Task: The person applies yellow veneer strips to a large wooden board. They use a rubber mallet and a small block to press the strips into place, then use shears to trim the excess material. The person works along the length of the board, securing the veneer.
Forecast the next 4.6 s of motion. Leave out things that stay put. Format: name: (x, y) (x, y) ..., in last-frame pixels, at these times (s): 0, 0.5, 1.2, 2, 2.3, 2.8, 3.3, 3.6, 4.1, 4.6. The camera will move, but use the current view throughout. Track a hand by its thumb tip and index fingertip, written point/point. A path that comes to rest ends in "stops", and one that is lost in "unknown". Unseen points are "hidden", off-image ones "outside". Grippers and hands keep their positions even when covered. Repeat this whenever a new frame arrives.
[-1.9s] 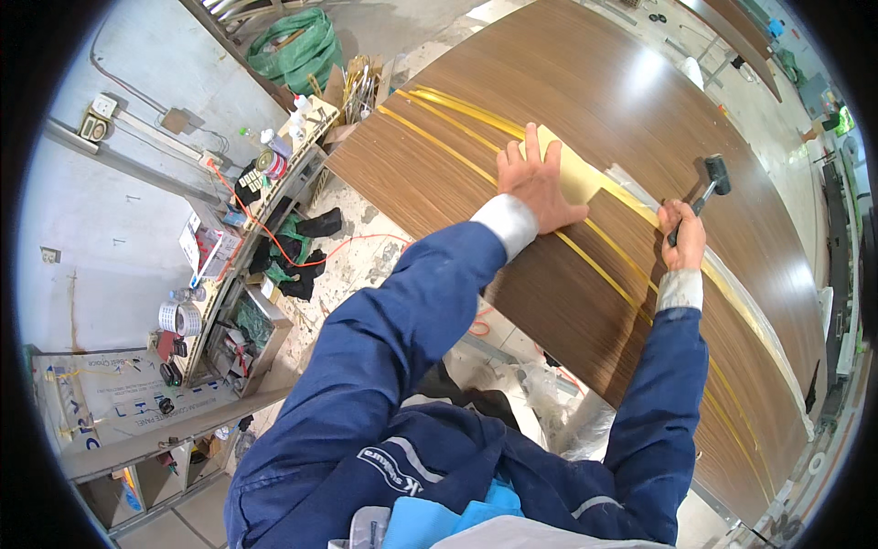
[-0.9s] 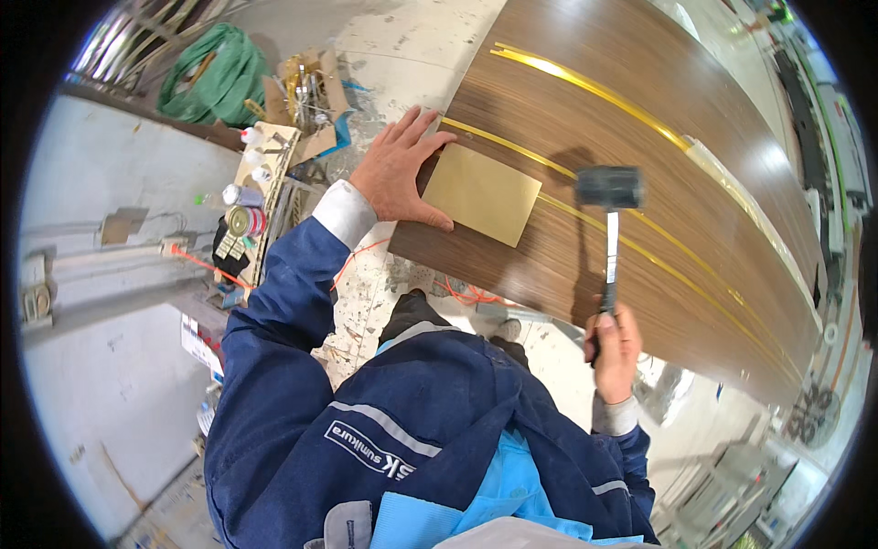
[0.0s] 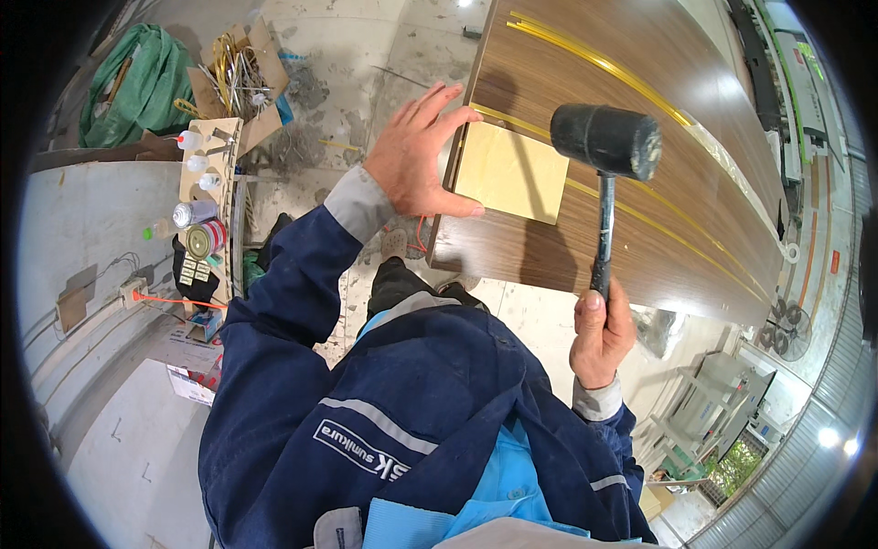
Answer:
black rubber mallet: (606, 199) (595, 188) (745, 437) (723, 419) (718, 307) (711, 388) (750, 303) (745, 292) (751, 356) (763, 314)
small pale wooden block: (512, 172) (510, 170) (522, 168) (587, 190) (624, 206) (671, 233) (698, 247) (713, 258) (730, 273) (741, 283)
left hand: (468, 199)/(474, 116) (471, 202)/(473, 114) (478, 195)/(484, 110) (553, 215)/(577, 146) (596, 229)/(616, 168) (652, 251)/(670, 202) (685, 262)/(698, 219) (701, 272)/(714, 234) (720, 284)/(732, 254) (733, 292)/(741, 267)
right hand: (592, 295)/(593, 276) (565, 292)/(578, 266) (632, 349)/(629, 323) (650, 368)/(640, 355) (647, 345)/(640, 341) (685, 333)/(679, 330) (710, 335)/(705, 333) (715, 324)/(710, 327) (734, 339)/(731, 337) (740, 334)/(733, 336)

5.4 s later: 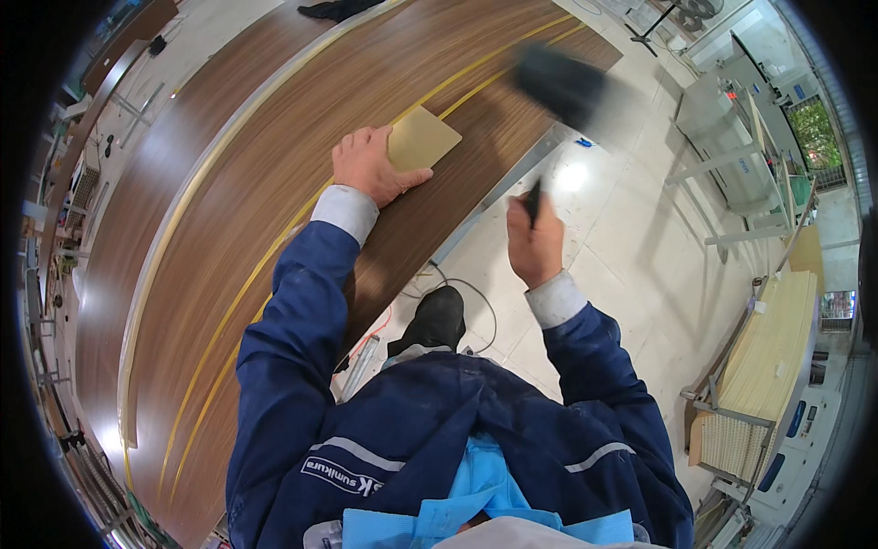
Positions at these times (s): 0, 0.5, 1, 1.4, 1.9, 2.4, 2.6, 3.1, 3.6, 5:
black rubber mallet: (551, 130) (590, 46) (608, 49) (598, 41) (623, 25) (621, 2) (594, 10) (660, 49) (584, 19) (564, 35)
small pale wooden block: (421, 140) (510, 74) (551, 52) (567, 40) (561, 31) (538, 24) (540, 24) (503, 20) stops
left hand: (425, 174)/(387, 129) (516, 97)/(485, 60) (554, 69)/(531, 40) (575, 52)/(552, 25) (571, 42)/(546, 17) (552, 34)/(527, 12) (554, 34)/(527, 13) (545, 36)/(524, 3) (584, 68)/(548, 30) (559, 72)/(517, 42)
right hand: (507, 199)/(518, 196) (589, 116)/(592, 120) (606, 87)/(610, 94) (625, 74)/(631, 82) (642, 61)/(643, 72) (623, 33)/(625, 41) (615, 45)/(616, 57) (648, 68)/(639, 67) (614, 55)/(609, 39) (601, 63)/(593, 51)

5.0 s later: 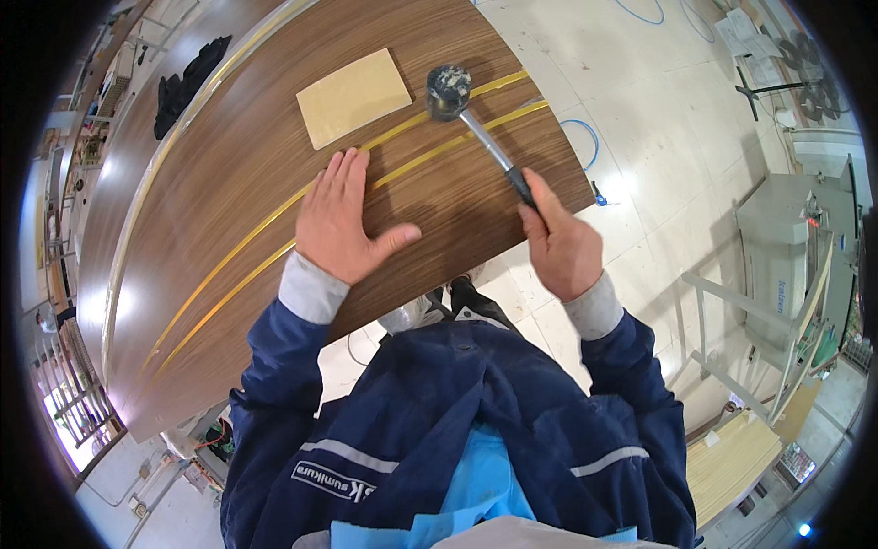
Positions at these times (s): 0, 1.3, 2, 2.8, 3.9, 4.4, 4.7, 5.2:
black rubber mallet: (477, 130) (417, 179) (247, 273) (177, 397) (127, 383) (134, 396) (129, 399) (119, 433)
small pale wooden block: (354, 99) (336, 160) (231, 259) (182, 301) (146, 358) (136, 371) (133, 378) (129, 390)
left hand: (407, 230)/(357, 154) (329, 206)/(278, 139) (237, 296)/(192, 243) (190, 324)/(151, 282) (152, 369)/(126, 344) (143, 380)/(120, 359) (140, 385)/(117, 366) (138, 400)/(118, 380)
right hand: (527, 212)/(532, 175) (412, 273)/(431, 270) (287, 348)/(298, 351) (191, 396)/(202, 389) (158, 419)/(163, 420) (156, 418)/(163, 418) (151, 419)/(156, 422) (141, 438)/(147, 437)

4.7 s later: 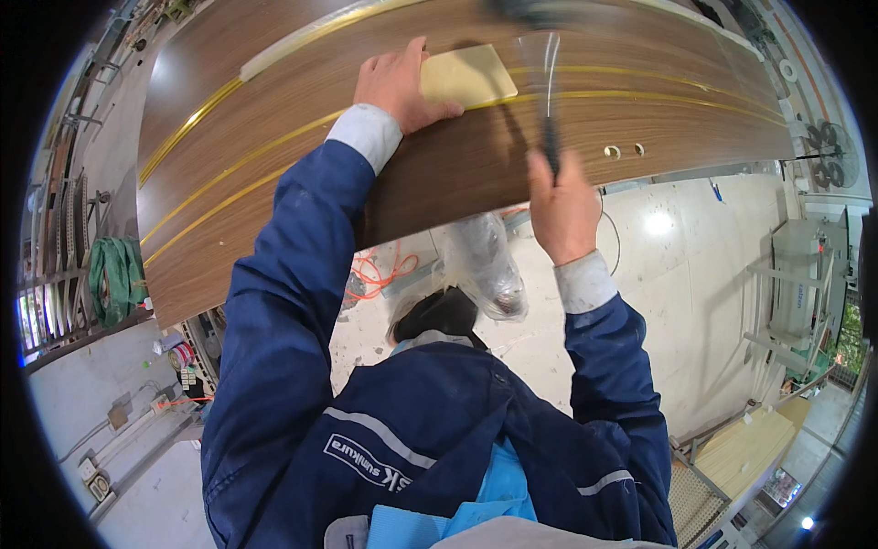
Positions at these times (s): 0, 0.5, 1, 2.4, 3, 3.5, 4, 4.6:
black rubber mallet: (542, 71) (515, 71) (254, 165) (178, 237) (106, 288) (163, 246) (173, 262) (193, 279)
small pale wooden block: (466, 78) (361, 112) (250, 163) (161, 233) (174, 180) stops
left hand: (455, 105)/(422, 36) (346, 155)/(317, 84) (244, 196)/(216, 136) (164, 256)/(144, 207) (168, 228)/(182, 222) (162, 226)/(180, 220) (166, 253)/(184, 242) (159, 262)/(172, 247)
right hand: (533, 159)/(554, 169) (402, 207)/(418, 220) (278, 257)/(294, 262) (193, 302)/(206, 303) (135, 348)/(143, 323) (176, 302)/(173, 277) (180, 332)/(184, 308) (199, 340)/(201, 317)

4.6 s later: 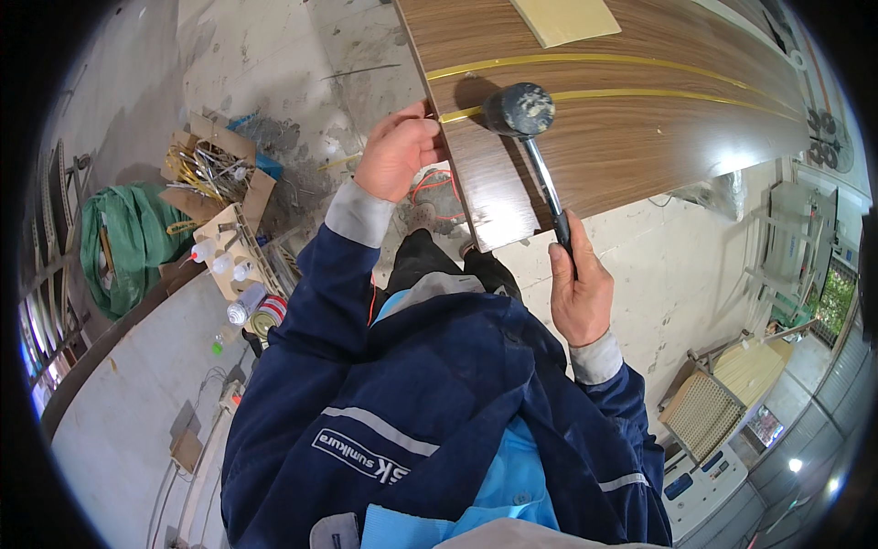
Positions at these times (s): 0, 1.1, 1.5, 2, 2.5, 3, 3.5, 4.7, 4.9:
black rubber mallet: (536, 158) (593, 164) (532, 154) (662, 247) (695, 269) (711, 294) (710, 296) (784, 177) (793, 156)
left hand: (431, 121)/(457, 102) (446, 123)/(459, 112) (444, 107)/(451, 107) (510, 153)/(504, 67) (696, 139)/(688, 73) (728, 128)/(723, 78) (728, 124)/(725, 73) (770, 132)/(772, 103) (766, 107)/(761, 80)
right hand: (557, 251)/(570, 214) (580, 249)/(595, 205) (557, 245)/(572, 212) (629, 298)/(625, 282) (672, 299)/(667, 289) (691, 319)/(686, 311) (693, 316)/(689, 309) (782, 205)/(781, 198) (791, 183)/(791, 177)

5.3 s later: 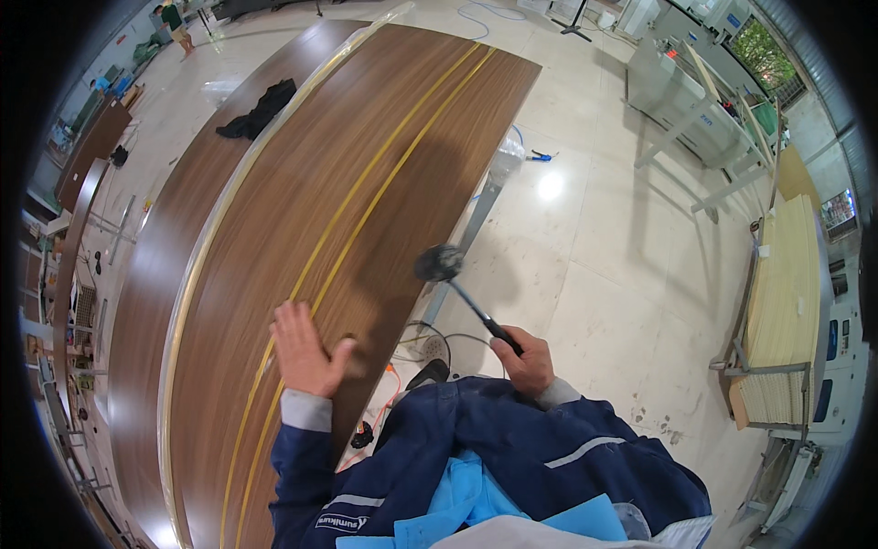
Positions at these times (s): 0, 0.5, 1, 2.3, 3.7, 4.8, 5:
black rubber mallet: (464, 292) (549, 167) (367, 220) (522, 541) outside (463, 526) (505, 464)
small pale wooden block: outside outside outside outside outside (480, 531) (530, 475)
black cloth: (258, 111) (258, 111) (258, 111) (505, 524) outside hidden hidden
left hand: (347, 343)/(298, 307) (496, 155)/(471, 122) (375, 181)/(356, 169) outside/(496, 548) outside (469, 524)/(475, 514) (517, 470)/(521, 459)
right hand: (493, 342)/(494, 330) (552, 221)/(553, 216) (421, 158)/(401, 154) (265, 468)/(233, 457) outside (496, 523)/(490, 516) (552, 463)/(528, 472)

